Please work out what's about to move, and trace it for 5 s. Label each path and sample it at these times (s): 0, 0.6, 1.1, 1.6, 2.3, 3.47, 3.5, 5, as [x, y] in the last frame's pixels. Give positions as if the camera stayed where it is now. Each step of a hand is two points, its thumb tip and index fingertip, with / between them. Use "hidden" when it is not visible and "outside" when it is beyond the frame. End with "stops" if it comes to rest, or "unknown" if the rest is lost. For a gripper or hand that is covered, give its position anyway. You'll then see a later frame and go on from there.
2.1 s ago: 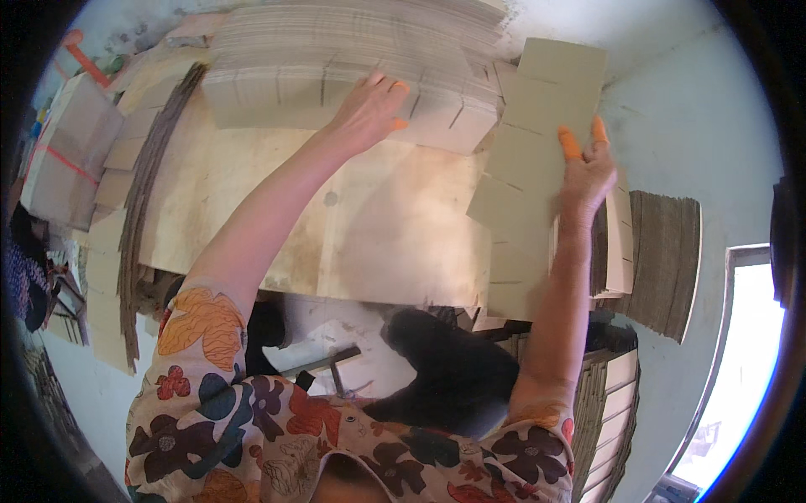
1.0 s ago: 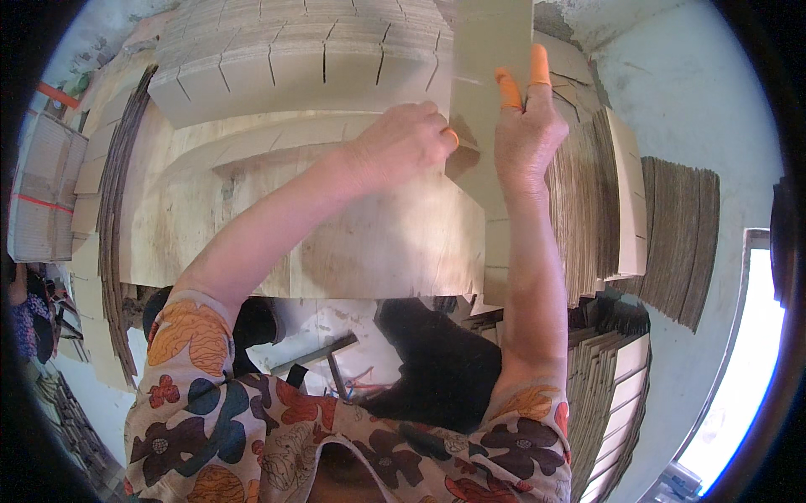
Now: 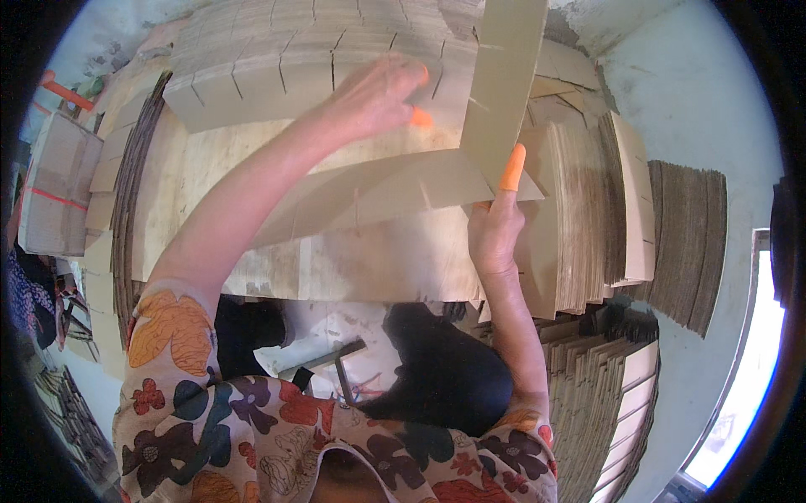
short slotted cardboard strip: [501, 88] [489, 84] [472, 90] [481, 88] [487, 101] [435, 276] stops
long slotted cardboard strip: [371, 192] [371, 200] [367, 209] [373, 212] [379, 234] [328, 272] [328, 272] [315, 277]
long slotted cardboard strip: [309, 92] [308, 99] [321, 123] [365, 164] [371, 177] [305, 210] stops
long slotted cardboard strip: hidden hidden hidden [300, 84] [297, 88] [317, 177] [295, 185] [295, 185]
short slotted cardboard strip: hidden hidden hidden hidden hidden [526, 189] [526, 189] [447, 200]
left hand: [425, 122]/[416, 90] [406, 83]/[408, 81] [427, 114]/[430, 112] [410, 82]/[406, 48] [402, 68]/[404, 62] [372, 140]/[369, 116] [368, 145]/[364, 116] [325, 264]/[325, 253]
right hand: [478, 194]/[522, 149] [475, 196]/[519, 148] [471, 200]/[497, 149] [476, 207]/[500, 161] [486, 222]/[512, 174] [509, 245]/[525, 202] [525, 244]/[550, 208] [503, 259]/[529, 203]

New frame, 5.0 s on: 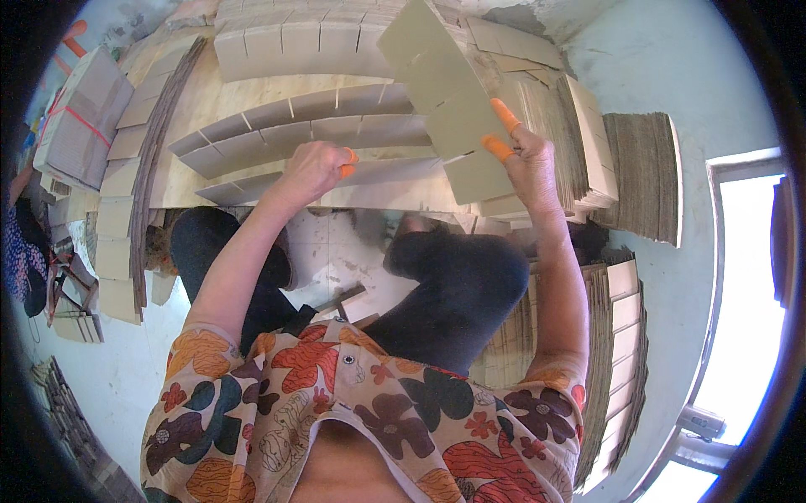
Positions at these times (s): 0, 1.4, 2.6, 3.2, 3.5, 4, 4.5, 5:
short slotted cardboard strip: [447, 103] [409, 111] [412, 130] stops
short slotted cardboard strip: hidden hidden [508, 133] [493, 80] [387, 97] [376, 105] [366, 116] [371, 136]
left hand: [348, 171]/[348, 161] [336, 83]/[338, 83] [338, 93]/[341, 65] [317, 169]/[315, 144] [330, 173]/[333, 159] [331, 159]/[334, 153] [340, 162]/[342, 153] [330, 167]/[330, 145]
right hand: [488, 144]/[500, 103] [447, 155]/[444, 121] [519, 167]/[537, 157] [511, 115]/[543, 82] [422, 134]/[431, 85] [417, 122]/[408, 78] [397, 144]/[389, 114] [501, 134]/[514, 124]

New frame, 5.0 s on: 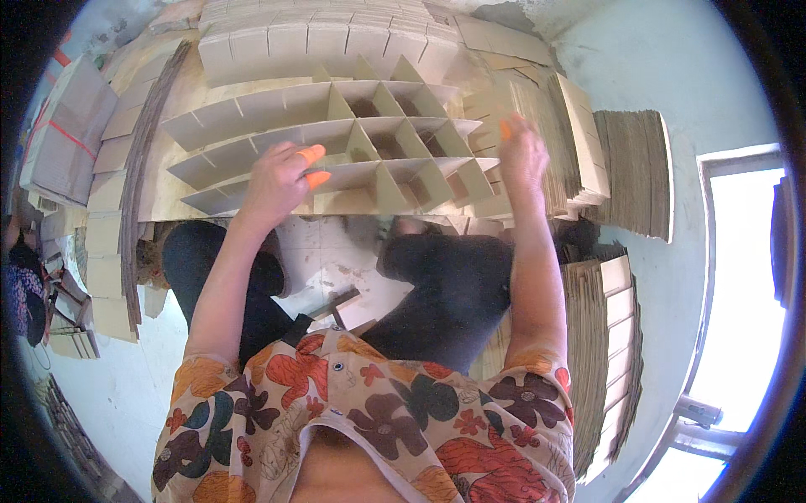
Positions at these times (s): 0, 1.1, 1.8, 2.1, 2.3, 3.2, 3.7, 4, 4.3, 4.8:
long slotted cardboard strip: [338, 180] [309, 180] [309, 181] [308, 180] [309, 178] [313, 175] [312, 171] [312, 172] [314, 173] [311, 180]
short slotted cardboard strip: [494, 126] [397, 110] [318, 106] [316, 113] [312, 106] [310, 121] [308, 115] [305, 115] [304, 128] [315, 143]
short slotted cardboard strip: hidden [333, 121] [355, 112] [355, 112] [355, 112] [355, 112] [355, 112] [355, 112] [355, 112] [371, 134]
left hand: [321, 175]/[320, 153] [296, 181]/[288, 161] [285, 177]/[284, 168] [284, 176]/[285, 165] [286, 173]/[286, 168] [289, 172]/[290, 166] [291, 167]/[290, 162] [292, 167]/[292, 161] [291, 169]/[289, 162] [287, 181]/[280, 164]
right hand: [492, 135]/[505, 125] [431, 123]/[444, 135] [365, 137]/[365, 87] [357, 135]/[355, 89] [355, 130]/[348, 86] [352, 151]/[344, 120] [342, 144]/[350, 132] [338, 148]/[346, 145] [335, 153]/[337, 152] [407, 140]/[427, 115]

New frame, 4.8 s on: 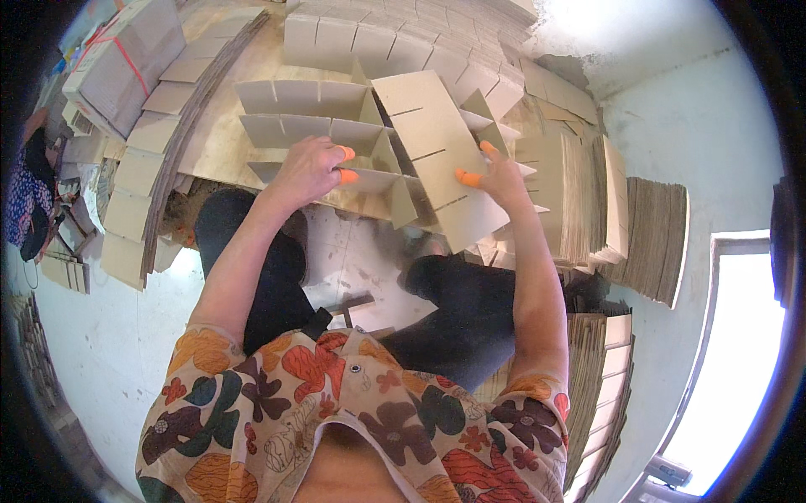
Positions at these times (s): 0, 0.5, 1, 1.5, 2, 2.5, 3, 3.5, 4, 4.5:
long slotted cardboard strip: [371, 181] [353, 178] [343, 179] [392, 197] [377, 180] [402, 186] [384, 181] [317, 179] [360, 196] [353, 200]
short slotted cardboard strip: [438, 153] [392, 104] [357, 107] [339, 121] [333, 140] [333, 140] [333, 140] hidden hidden hidden
short slotted cardboard strip: hidden hidden hidden hidden hidden [546, 193] [590, 124] [306, 103] [292, 106] [287, 111]
left hand: [350, 175]/[347, 158] [315, 173]/[316, 161] [318, 165]/[317, 162] [317, 162]/[315, 161] [314, 170]/[318, 155] [311, 169]/[313, 150] [288, 168]/[284, 139] [279, 168]/[276, 156] stops
right hand: [466, 167]/[487, 149] [433, 108]/[452, 74] [379, 109]/[385, 76] [347, 127]/[347, 110] [502, 140]/[499, 126] [543, 222]/[566, 220] [578, 174]/[594, 175] [343, 130]/[357, 88] [323, 122]/[327, 95] [323, 142]/[321, 140]

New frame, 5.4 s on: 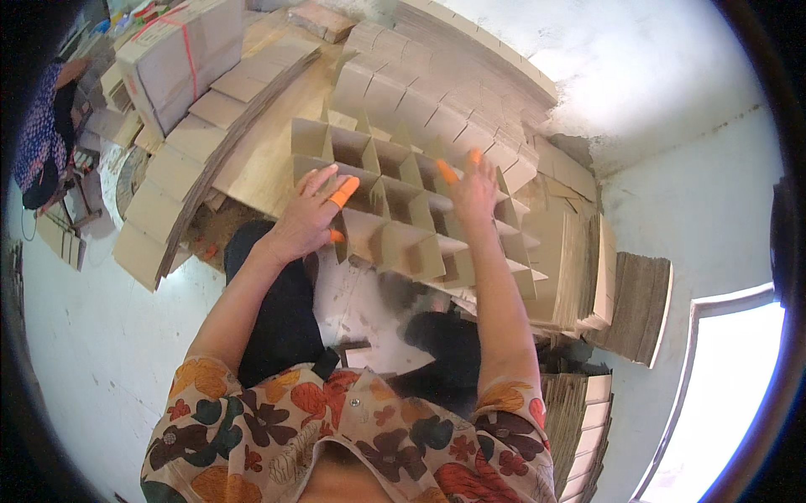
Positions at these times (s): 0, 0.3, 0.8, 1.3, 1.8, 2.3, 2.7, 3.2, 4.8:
short slotted cardboard strip: [544, 258] [544, 258] [544, 258] [544, 258] [544, 258] [532, 263] [591, 216] [552, 183] [534, 177]
long slotted cardboard strip: hidden hidden hidden [419, 130] [419, 130] [419, 130] [419, 130] [412, 138] [454, 213]
left hand: [337, 224]/[355, 180] [350, 172]/[376, 157] [263, 151]/[283, 120] [180, 171]/[179, 151] [308, 161]/[315, 135] [444, 172]/[447, 156] [483, 155]/[492, 140] [485, 155]/[490, 154] [489, 155]/[492, 153]
right hand: [444, 167]/[473, 157] [414, 226]/[423, 209] [457, 309]/[444, 220] [594, 491]/[628, 465] [575, 264]/[589, 240] [543, 285]/[560, 285] [572, 254]/[590, 252] [548, 206]/[575, 195] [512, 229]/[547, 205]

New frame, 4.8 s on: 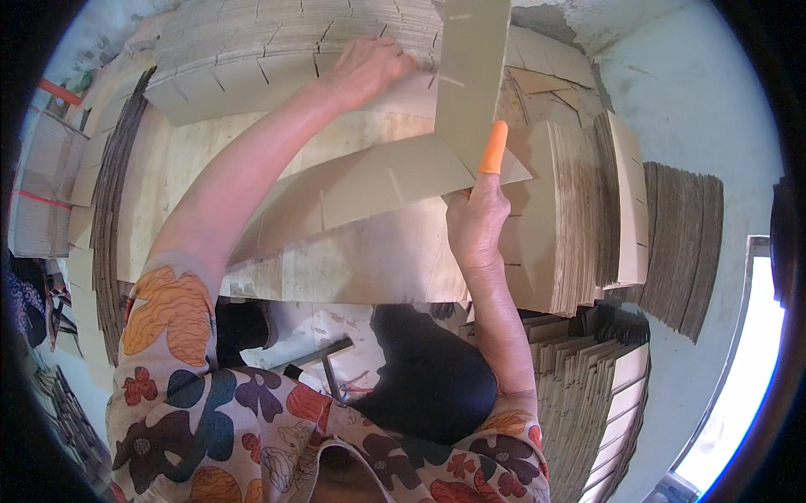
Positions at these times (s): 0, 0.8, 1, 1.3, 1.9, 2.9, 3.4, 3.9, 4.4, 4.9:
short slotted cardboard strip: [471, 82] [465, 82] [464, 84] [464, 88] [470, 100] [466, 152] [448, 199] stops
long slotted cardboard strip: [353, 189] [350, 206] [349, 206] [350, 215] [355, 240] [351, 267] [332, 273] [332, 273] [306, 258] [307, 258]
long slotted cardboard strip: [283, 86] [355, 144] [356, 142] [355, 147] [362, 163] [345, 197] [310, 194] stops
long slotted cardboard strip: hidden [275, 74] [275, 74] [279, 79] [281, 97] [283, 134] [293, 136] stops
bunch of short slotted cardboard strips: hidden hidden hidden hidden hidden hidden [530, 207] [530, 207] [535, 209] [585, 188]
left hand: [391, 71]/[395, 67] [411, 73]/[401, 45] [398, 61]/[401, 45] [398, 61]/[398, 57] [404, 69]/[407, 65] [406, 105]/[404, 102] [353, 129]/[361, 96] [286, 259]/[283, 227] [290, 255]/[291, 230] [287, 250]/[293, 230]
right hand: [459, 181]/[506, 129] [460, 208]/[492, 157] [456, 210]/[488, 158] [459, 220]/[489, 166] [471, 236]/[502, 181] [473, 258]/[494, 197] [508, 254]/[523, 222] [530, 258]/[545, 252] [521, 244]/[545, 233] [603, 222]/[626, 209]

